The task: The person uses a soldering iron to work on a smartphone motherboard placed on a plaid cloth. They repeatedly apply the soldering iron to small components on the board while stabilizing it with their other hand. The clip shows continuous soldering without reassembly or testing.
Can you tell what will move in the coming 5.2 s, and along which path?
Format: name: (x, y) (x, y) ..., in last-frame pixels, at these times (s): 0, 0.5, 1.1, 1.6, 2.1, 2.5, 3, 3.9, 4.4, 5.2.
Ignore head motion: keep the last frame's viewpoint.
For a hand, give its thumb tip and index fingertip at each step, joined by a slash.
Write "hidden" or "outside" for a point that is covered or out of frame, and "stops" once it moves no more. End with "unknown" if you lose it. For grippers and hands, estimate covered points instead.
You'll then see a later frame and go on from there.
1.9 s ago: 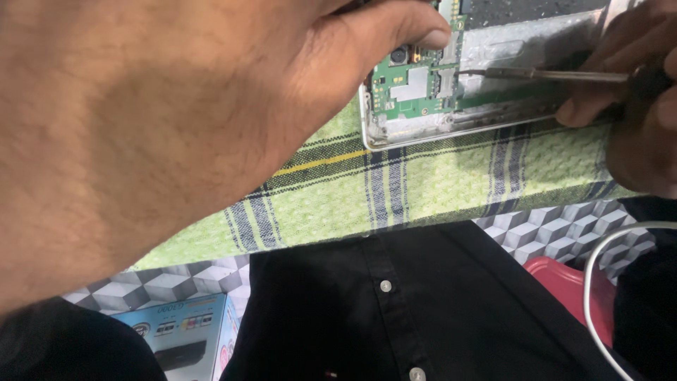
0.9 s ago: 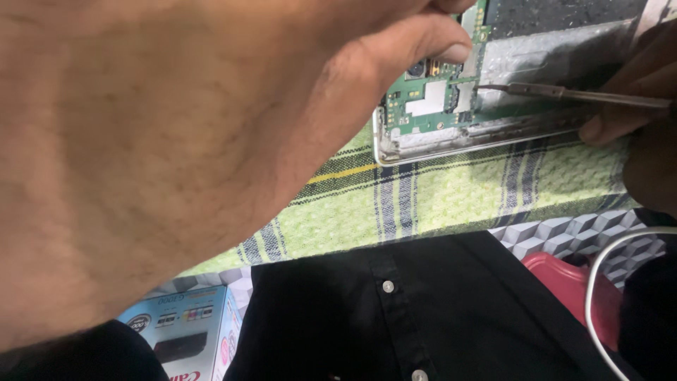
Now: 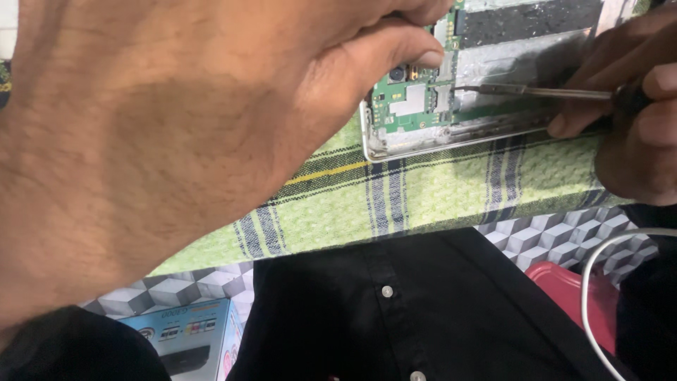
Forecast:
black soldering iron with white cord: (630, 101) outside outside outside outside outside outside outside outside outside
left hand: (381, 72)/(355, 28) (638, 182)/(573, 142) outside unknown
right hand: (570, 119)/(569, 117) outside outside outside outside outside outside outside outside outside

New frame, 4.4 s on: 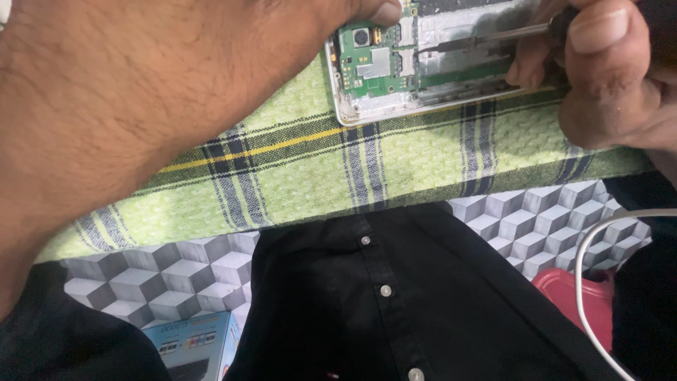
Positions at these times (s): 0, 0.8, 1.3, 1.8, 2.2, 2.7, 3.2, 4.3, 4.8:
black soldering iron with white cord: (654, 15) (536, 33) (530, 44) (540, 20) (544, 26) (541, 37) (528, 43) (527, 43) (483, 46)
right hand: (611, 43)/(539, 24) (566, 66)/(517, 51) (569, 61)/(512, 72) (512, 61)/(509, 61) (534, 83)/(510, 71) (521, 86)/(511, 78) (524, 79)/(513, 87) (513, 95)/(499, 90) (512, 93)/(500, 86)

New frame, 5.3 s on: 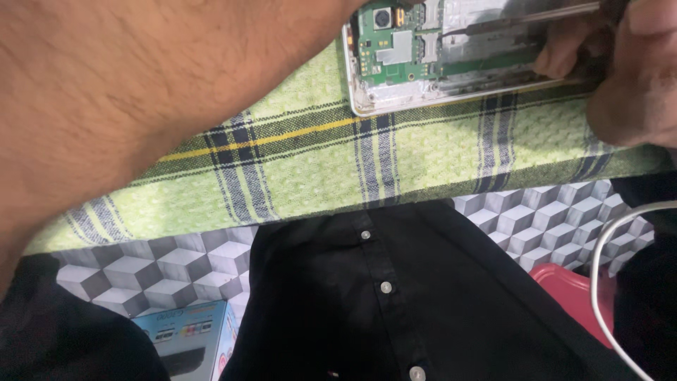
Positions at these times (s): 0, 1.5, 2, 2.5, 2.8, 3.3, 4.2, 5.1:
black soldering iron with white cord: (613, 6) (613, 8) (590, 15) outside outside hidden hidden hidden
right hand: (566, 57)/(562, 53) (573, 64)/(570, 65) (580, 82)/(566, 68) (574, 45)/(591, 21) outside outside unknown

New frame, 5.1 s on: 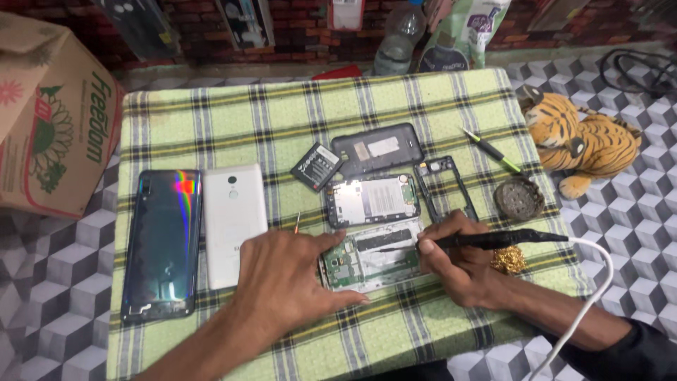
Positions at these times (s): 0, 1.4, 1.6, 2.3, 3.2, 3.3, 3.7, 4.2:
black soldering iron with white cord: (481, 240) (483, 262) (470, 254) (457, 247) (445, 229) (449, 232) (445, 238) (451, 247)
left hand: (362, 304)/(339, 238) (341, 294)/(324, 279) (326, 289)/(315, 267) (343, 280)/(332, 255) (338, 267)/(329, 244) (338, 263)/(330, 240) (336, 266)/(328, 243) (340, 270)/(332, 246)
right hand: (428, 238)/(431, 241) (427, 249)/(432, 240) (420, 239)/(422, 233) (407, 244)/(417, 248) (395, 228)/(403, 232) (397, 229)/(406, 235) (397, 232)/(410, 238) (400, 239)/(412, 243)

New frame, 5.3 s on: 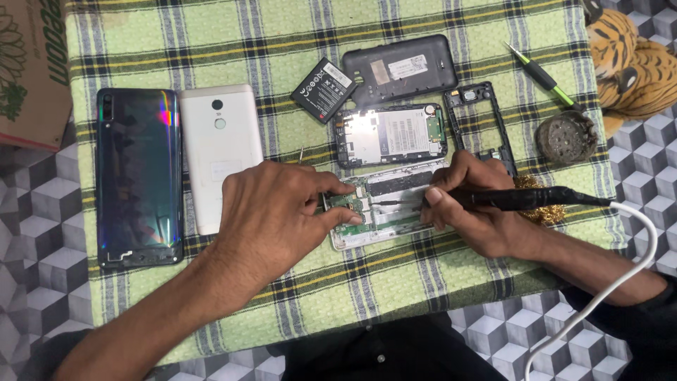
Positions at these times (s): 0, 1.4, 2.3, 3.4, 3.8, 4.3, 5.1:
left hand: (354, 225)/(344, 194) (351, 232)/(340, 199) (358, 218)/(347, 188) (354, 211)/(344, 185) (355, 216)/(343, 191) stops

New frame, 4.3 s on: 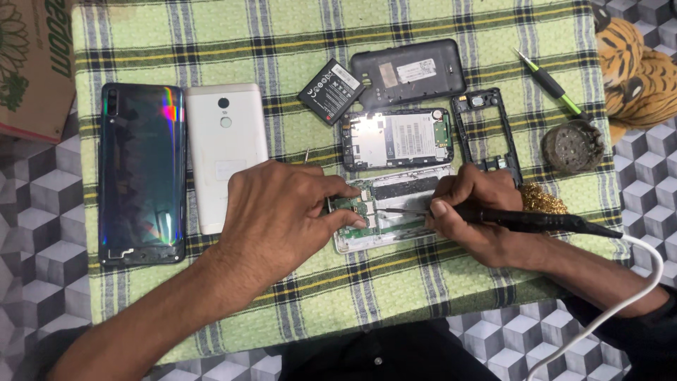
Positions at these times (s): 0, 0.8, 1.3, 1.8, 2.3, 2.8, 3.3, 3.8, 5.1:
black soldering iron with white cord: (502, 218) (502, 218) (501, 215) (501, 224) (500, 226) (508, 232) (506, 228) (507, 217) (497, 219)
right hand: (436, 204)/(456, 208) (439, 204)/(457, 209) (434, 203)/(454, 208) (433, 209)/(453, 213) (432, 212)/(451, 214) (435, 221)/(454, 221) (435, 220)/(453, 221) (443, 204)/(459, 215) (432, 209)/(451, 218)

